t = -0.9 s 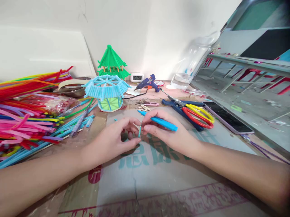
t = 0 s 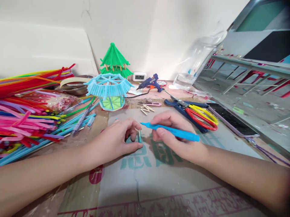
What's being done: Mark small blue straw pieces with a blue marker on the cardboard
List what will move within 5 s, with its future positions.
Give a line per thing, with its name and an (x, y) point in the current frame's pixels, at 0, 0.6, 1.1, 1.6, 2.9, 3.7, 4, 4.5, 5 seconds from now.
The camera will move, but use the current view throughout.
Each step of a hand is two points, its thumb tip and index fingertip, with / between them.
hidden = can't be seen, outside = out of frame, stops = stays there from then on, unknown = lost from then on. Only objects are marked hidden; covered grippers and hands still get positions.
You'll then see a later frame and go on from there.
blue marker: (171, 131) (163, 130) (164, 132) (163, 133) (161, 130) (160, 129) (161, 131) (160, 132) (161, 129)
right hand: (157, 130)/(153, 128) (149, 128)/(153, 131) (148, 130)/(153, 134) (148, 132)/(153, 137) (145, 129)/(152, 132) (146, 127)/(152, 131) (146, 130)/(152, 133) (146, 131)/(152, 135) (146, 129)/(153, 132)

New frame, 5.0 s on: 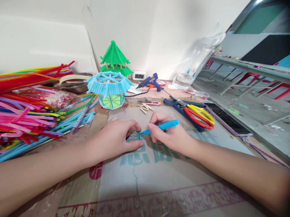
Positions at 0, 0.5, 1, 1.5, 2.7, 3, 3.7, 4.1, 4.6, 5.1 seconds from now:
left hand: (143, 142)/(138, 133) (144, 142)/(139, 133) (144, 142)/(137, 133) (143, 142)/(137, 132) (141, 143)/(141, 140) (141, 143)/(139, 140) (140, 143)/(138, 140) (140, 143)/(137, 141) stops

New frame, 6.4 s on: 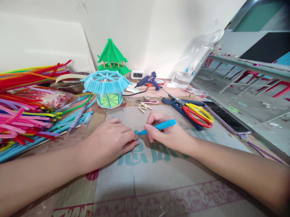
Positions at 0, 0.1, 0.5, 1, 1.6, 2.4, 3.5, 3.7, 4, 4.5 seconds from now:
blue marker: (157, 127) (157, 127) (156, 126) (167, 110) (164, 110) (174, 103) (176, 103) (175, 103) (172, 105) (171, 105)
small blue-colored stick: (137, 133) (137, 133) (136, 135) (116, 111) (118, 115) stops
small pale wooden stick: hidden hidden hidden hidden hidden hidden (142, 114) (138, 131) (136, 133) (133, 134)
left hand: (138, 143)/(133, 142) (137, 143)/(132, 141) (138, 141)/(134, 132) (116, 116)/(115, 107) (112, 115)/(123, 112) (105, 115)/(117, 112) (139, 113)/(138, 116) (135, 130)/(136, 132) (134, 135)/(139, 133) (130, 139)/(138, 130)
right hand: (142, 128)/(149, 130) (143, 127)/(149, 130) (143, 126)/(149, 129) (156, 103)/(160, 113) (155, 102)/(157, 111) (166, 95)/(166, 105) (169, 95)/(166, 105) (167, 95)/(167, 106) (164, 96)/(163, 106) (163, 97)/(161, 107)

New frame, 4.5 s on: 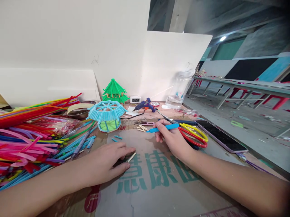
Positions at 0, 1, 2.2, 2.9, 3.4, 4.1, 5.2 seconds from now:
blue marker: (163, 128) (162, 129) (154, 148) (154, 150) stops
left hand: (129, 163)/(137, 153) (127, 160)/(140, 158) (137, 166)/(131, 158) stops
right hand: (155, 121)/(156, 130) (154, 123)/(155, 131) (142, 149)/(147, 150) (142, 149)/(148, 151) (142, 147)/(147, 149) (143, 148)/(147, 150) (142, 150)/(147, 152)

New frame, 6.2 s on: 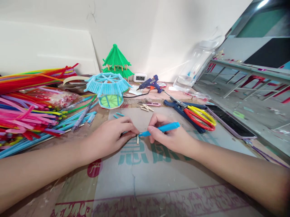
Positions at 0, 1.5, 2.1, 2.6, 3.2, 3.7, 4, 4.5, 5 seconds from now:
blue marker: (159, 130) (159, 132) (159, 135) (159, 133) (158, 133) (158, 134) (157, 132) stops
left hand: (135, 133)/(137, 136) (134, 133)/(136, 136) (134, 133)/(136, 136) (134, 133)/(136, 136) (135, 143)/(136, 134) (135, 142)/(136, 135) (135, 142)/(136, 134) (137, 139)/(137, 136) (137, 131)/(135, 136)
right hand: (146, 129)/(151, 132) (146, 131)/(151, 135) (145, 136)/(151, 138) (145, 133)/(151, 136) (145, 133)/(151, 137) (144, 135)/(151, 137) (144, 131)/(150, 134) (144, 136)/(151, 134) (143, 134)/(150, 134)

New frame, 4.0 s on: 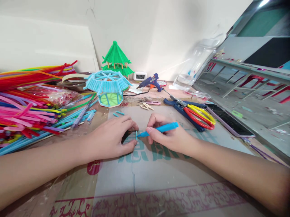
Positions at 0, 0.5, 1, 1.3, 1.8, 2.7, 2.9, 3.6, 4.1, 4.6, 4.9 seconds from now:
left hand: (135, 140)/(136, 132) (137, 137)/(137, 135) (137, 129)/(135, 134) stops
right hand: (145, 129)/(150, 132) (144, 134)/(151, 133) (144, 132)/(151, 132) (144, 130)/(150, 133) (144, 130)/(149, 134) (144, 129)/(150, 133) (143, 132)/(149, 136) (142, 137)/(150, 137) (141, 142)/(149, 136) (144, 136)/(150, 138) (143, 134)/(150, 136)

